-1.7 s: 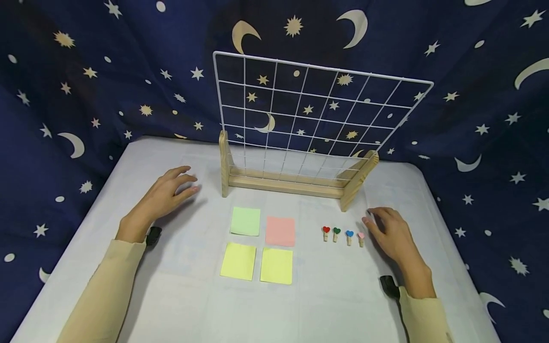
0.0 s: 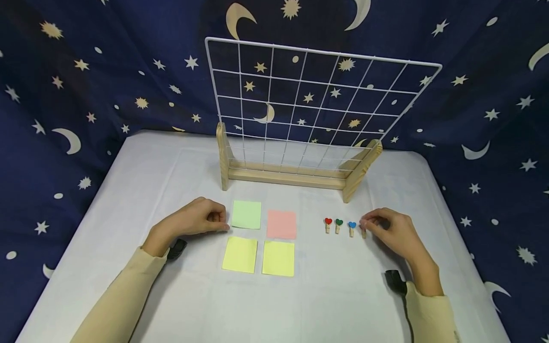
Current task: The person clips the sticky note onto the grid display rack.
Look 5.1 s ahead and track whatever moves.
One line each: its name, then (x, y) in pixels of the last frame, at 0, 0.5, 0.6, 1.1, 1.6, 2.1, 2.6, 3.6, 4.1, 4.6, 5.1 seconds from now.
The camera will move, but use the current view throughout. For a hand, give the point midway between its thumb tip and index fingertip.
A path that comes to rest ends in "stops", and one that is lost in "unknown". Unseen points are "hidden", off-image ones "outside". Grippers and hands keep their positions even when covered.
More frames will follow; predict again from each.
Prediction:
yellow sticky note: (240, 254) (240, 254) (240, 254) (240, 253) (240, 255) (240, 255) (242, 253) (245, 237) (248, 217) (248, 193) (245, 185)
pink heart clothespin: (364, 231) (363, 230) (363, 229) (363, 227) (364, 228) (366, 227) (368, 222) (370, 217) (348, 205) (324, 188) (313, 184)
left hand: (232, 230) (238, 235) (239, 236) (237, 241) (238, 241) (239, 240) (241, 238) (244, 223) (244, 207) (242, 185) (240, 177)
right hand: (373, 221) (372, 224) (371, 225) (372, 225) (373, 225) (374, 223) (376, 217) (378, 214) (357, 204) (332, 186) (321, 182)

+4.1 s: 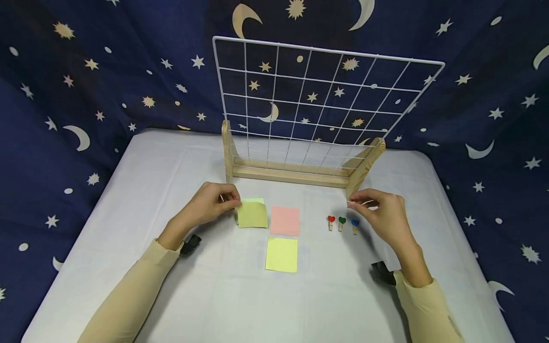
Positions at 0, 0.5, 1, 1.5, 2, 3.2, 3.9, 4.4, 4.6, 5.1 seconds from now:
yellow sticky note: (252, 214) (252, 191) (249, 183) (253, 171) (250, 166) (252, 159) stops
pink heart clothespin: (351, 203) (327, 186) (316, 182) (297, 175) (278, 165) (262, 149) stops
left hand: (248, 205) (246, 183) (245, 175) (248, 163) (245, 157) (247, 150) (247, 149) (247, 149) (247, 150) (242, 148)
right hand: (360, 202) (335, 184) (324, 180) (306, 174) (286, 163) (272, 146) (268, 147) (271, 148) (275, 150) (278, 154)

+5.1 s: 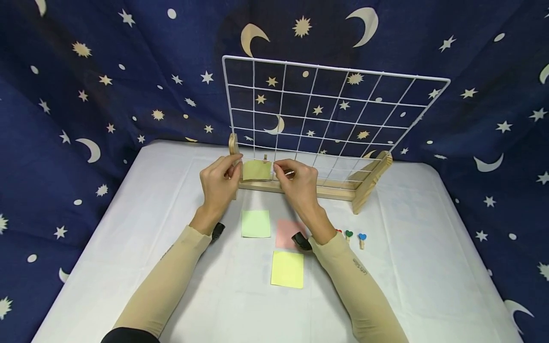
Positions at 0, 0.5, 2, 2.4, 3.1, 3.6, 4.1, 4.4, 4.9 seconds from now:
left hand: (248, 159) (251, 169) (262, 204) (256, 207) (252, 209) (254, 210) (253, 215) stops
right hand: (283, 165) (287, 172) (336, 200) (351, 203) (370, 215) (374, 220) (376, 229) (375, 235) (375, 234)

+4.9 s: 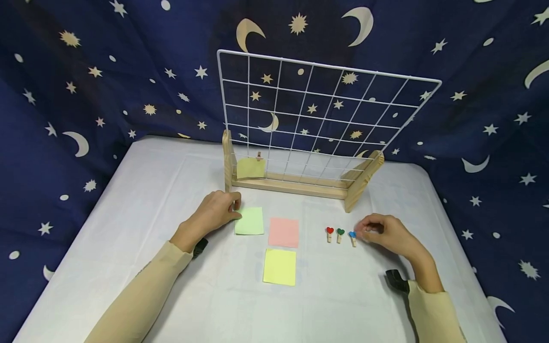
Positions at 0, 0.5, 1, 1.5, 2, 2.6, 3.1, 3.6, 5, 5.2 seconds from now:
blue heart clothespin: (353, 238) (354, 238) (355, 237) (354, 233) (354, 233) (354, 233) (355, 233) (355, 233) (360, 225) (352, 221)
left hand: (247, 214) (248, 215) (247, 213) (247, 213) (247, 213) (248, 213) (248, 213) (248, 212) (251, 207) (254, 203)
right hand: (367, 232) (362, 235) (363, 236) (364, 230) (363, 232) (364, 231) (364, 232) (364, 231) (371, 224) (364, 220)

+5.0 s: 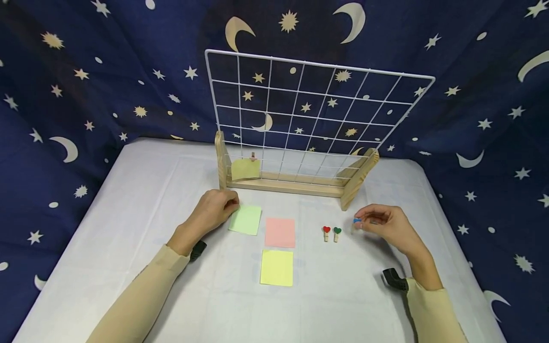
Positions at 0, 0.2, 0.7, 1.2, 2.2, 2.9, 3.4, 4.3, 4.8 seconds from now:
green sticky note: (246, 219) (248, 216) (252, 213) (260, 206) (273, 192) (280, 178) (279, 174) stops
blue heart clothespin: (356, 224) (348, 220) (338, 207) (318, 194) (298, 168) (292, 164) stops
left hand: (246, 208) (248, 204) (252, 200) (260, 196) (274, 186) (279, 172) (279, 168) (279, 164) (279, 155)
right hand: (367, 223) (360, 219) (348, 206) (328, 192) (306, 166) (302, 161) (301, 161) (301, 159) (303, 157)

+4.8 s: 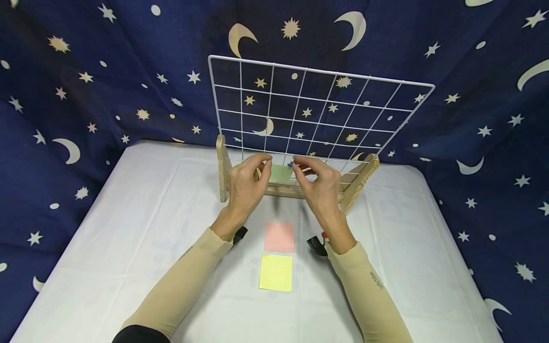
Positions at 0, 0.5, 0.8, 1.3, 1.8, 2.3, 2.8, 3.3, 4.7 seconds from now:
left hand: (279, 159) (281, 145) (279, 155) (274, 169) (272, 186) (268, 206) (270, 217) (272, 221) (278, 232)
right hand: (304, 161) (299, 171) (305, 173) (313, 183) (332, 195) (347, 203) (353, 219) (352, 225) (345, 237)

